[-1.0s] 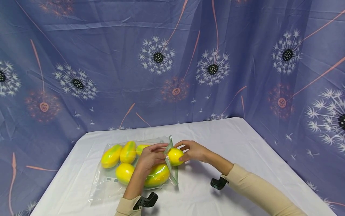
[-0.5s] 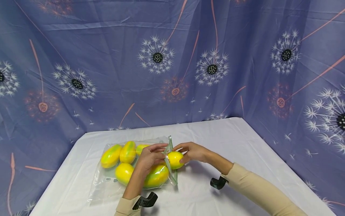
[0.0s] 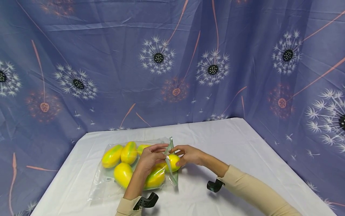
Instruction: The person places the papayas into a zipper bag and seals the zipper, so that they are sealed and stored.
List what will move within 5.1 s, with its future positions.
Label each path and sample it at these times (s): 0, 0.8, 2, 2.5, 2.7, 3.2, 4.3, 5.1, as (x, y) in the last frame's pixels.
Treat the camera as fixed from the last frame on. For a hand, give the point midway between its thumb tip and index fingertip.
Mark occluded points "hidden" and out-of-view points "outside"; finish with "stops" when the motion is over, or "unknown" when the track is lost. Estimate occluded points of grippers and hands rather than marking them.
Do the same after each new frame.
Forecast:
yellow papaya: (172, 163) (171, 163) (167, 166) (161, 171) stops
left hand: (167, 151) (166, 151) (166, 151) (166, 151) (167, 150) (168, 148) (173, 145) (173, 135)
right hand: (173, 161) (174, 161) (174, 163) (173, 169) (174, 168) (180, 160) (183, 157) (184, 155)

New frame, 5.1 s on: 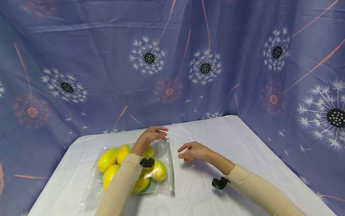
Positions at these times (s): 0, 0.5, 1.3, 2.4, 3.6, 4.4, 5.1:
left hand: (167, 135) (164, 139) (163, 137) (164, 136) (163, 135) (160, 133) (158, 131)
right hand: (179, 155) (177, 147) (169, 140) (166, 140) (168, 160) (169, 174) (173, 186)

